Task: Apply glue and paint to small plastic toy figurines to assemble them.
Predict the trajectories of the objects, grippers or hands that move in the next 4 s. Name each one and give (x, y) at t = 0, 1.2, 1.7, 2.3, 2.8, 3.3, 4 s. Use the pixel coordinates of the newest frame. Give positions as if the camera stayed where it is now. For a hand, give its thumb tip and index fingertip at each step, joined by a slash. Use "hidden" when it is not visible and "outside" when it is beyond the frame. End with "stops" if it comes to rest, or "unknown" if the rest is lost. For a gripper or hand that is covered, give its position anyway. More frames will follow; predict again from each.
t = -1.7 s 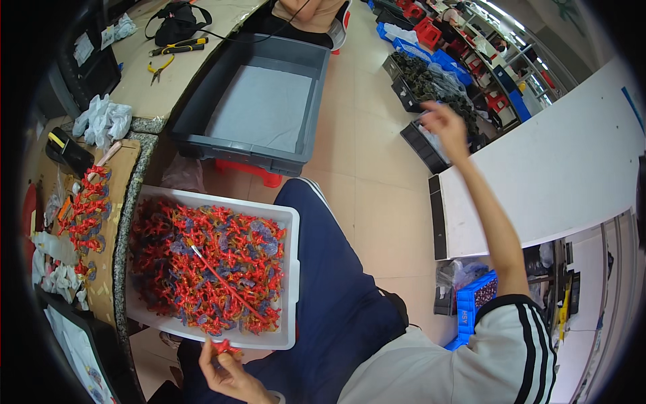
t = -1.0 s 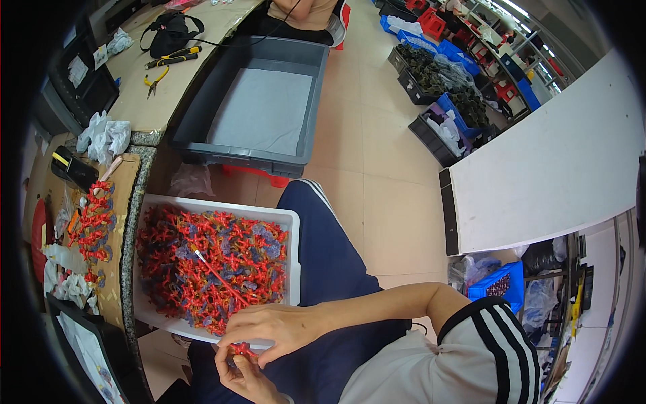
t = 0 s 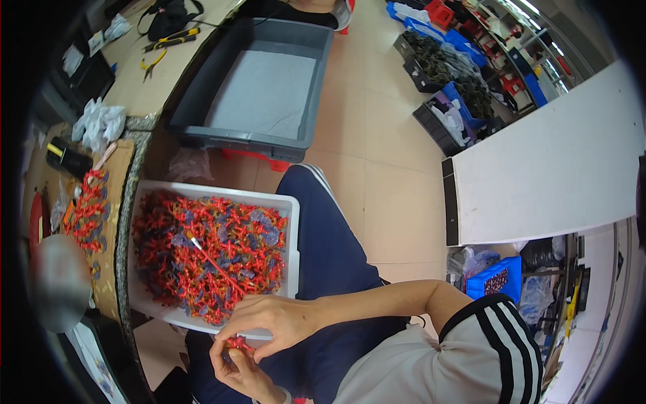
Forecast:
red toy figurine with blue base: (238, 344) (237, 355) (239, 358) (240, 354) (240, 357) (244, 354) (250, 353)
left hand: (231, 347)/(223, 334) (236, 355)/(223, 345) (237, 357)/(228, 346) (236, 354)/(226, 343) (242, 357)/(226, 347) (250, 355)/(225, 345) (251, 352)/(231, 340)
right hand: (259, 357)/(223, 339) (259, 364)/(222, 344) (260, 370)/(224, 349) (262, 367)/(227, 345) (258, 368)/(226, 345) (245, 343)/(240, 343) (245, 338)/(244, 342)

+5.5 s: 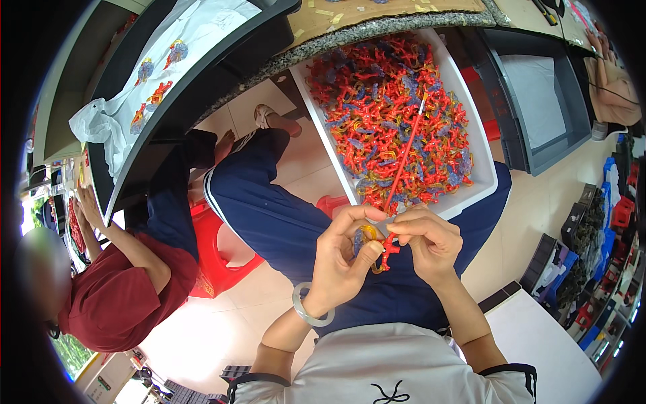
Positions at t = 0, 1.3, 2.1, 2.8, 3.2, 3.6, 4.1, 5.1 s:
red toy figurine with blue base: (380, 243) (376, 214) (380, 210) (383, 228) (392, 234) (399, 253) (402, 251) (396, 240)
left hand: (381, 244)/(379, 215) (377, 224)/(372, 195) (382, 226)/(365, 185) (372, 230)/(372, 223) (378, 233)/(382, 228) (379, 244)/(391, 247) (385, 246)/(386, 251) (384, 235)/(369, 243)
right hand: (398, 229)/(393, 225) (399, 214)/(392, 201) (388, 214)/(385, 199) (392, 221)/(377, 227) (399, 228)/(388, 236) (402, 245)/(393, 254) (403, 244)/(397, 255) (398, 235)/(390, 245)

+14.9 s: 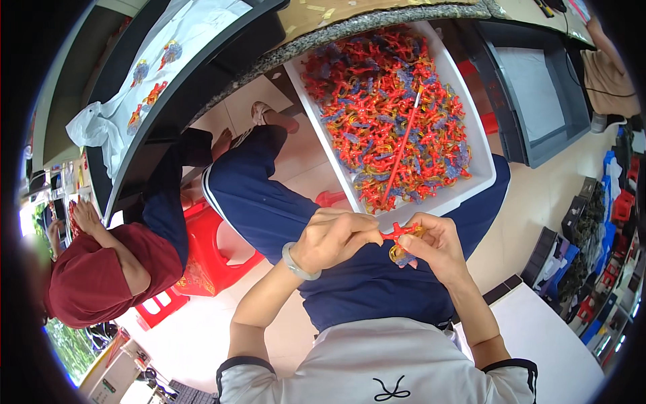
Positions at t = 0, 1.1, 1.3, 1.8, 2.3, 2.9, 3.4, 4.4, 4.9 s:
red toy figurine with blue base: (401, 240) (400, 222) (397, 218) (392, 216) (393, 221) (399, 218) (152, 67) (187, 51) (187, 51)
red toy figurine with blue base: hidden hidden hidden hidden hidden hidden hidden (359, 105) (393, 169)
red-handled paintbrush: (402, 148) (402, 148) (402, 148) (402, 148) (402, 148) (402, 148) (402, 148) (504, 171) (443, 213)
left hand: (380, 238)/(371, 226) (384, 233)/(378, 222) (383, 224)/(375, 209) (376, 218)/(374, 211) (378, 224)/(377, 224) (383, 217)/(382, 219) (125, 103)/(140, 107) (362, 118)/(353, 95) (397, 185)/(390, 152)
right hand: (402, 239)/(401, 240) (401, 223)/(396, 212) (398, 221)/(394, 209) (394, 219)/(396, 207) (395, 227)/(397, 215) (400, 222)/(401, 212) (422, 153)/(419, 112) (474, 148)/(471, 144) (411, 175)/(414, 163)

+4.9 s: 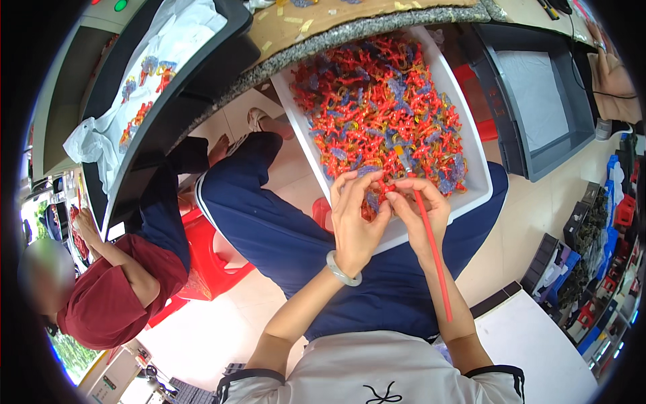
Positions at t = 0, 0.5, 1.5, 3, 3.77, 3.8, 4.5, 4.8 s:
red toy figurine with blue base: (378, 189) (390, 191) (386, 204) (378, 210) (372, 212) (370, 212) (358, 205) (355, 205)
red-handled paintbrush: (429, 234) (449, 229) (487, 221) (436, 228) (489, 222) (489, 228) (485, 228) (472, 255)
left hand: (382, 204)/(374, 172) (392, 215)/(387, 184) (386, 217)/(381, 192) (373, 227)/(377, 200) (371, 234)/(366, 203) (371, 235)/(367, 205) (356, 230)/(352, 200) (357, 229)/(349, 199)
right hand: (397, 195)/(400, 182) (402, 188)/(400, 175) (432, 206)/(427, 201) (404, 207)/(407, 199) (415, 227)/(410, 223) (414, 225)/(409, 222) (405, 219)/(401, 215) (393, 236)/(392, 228)

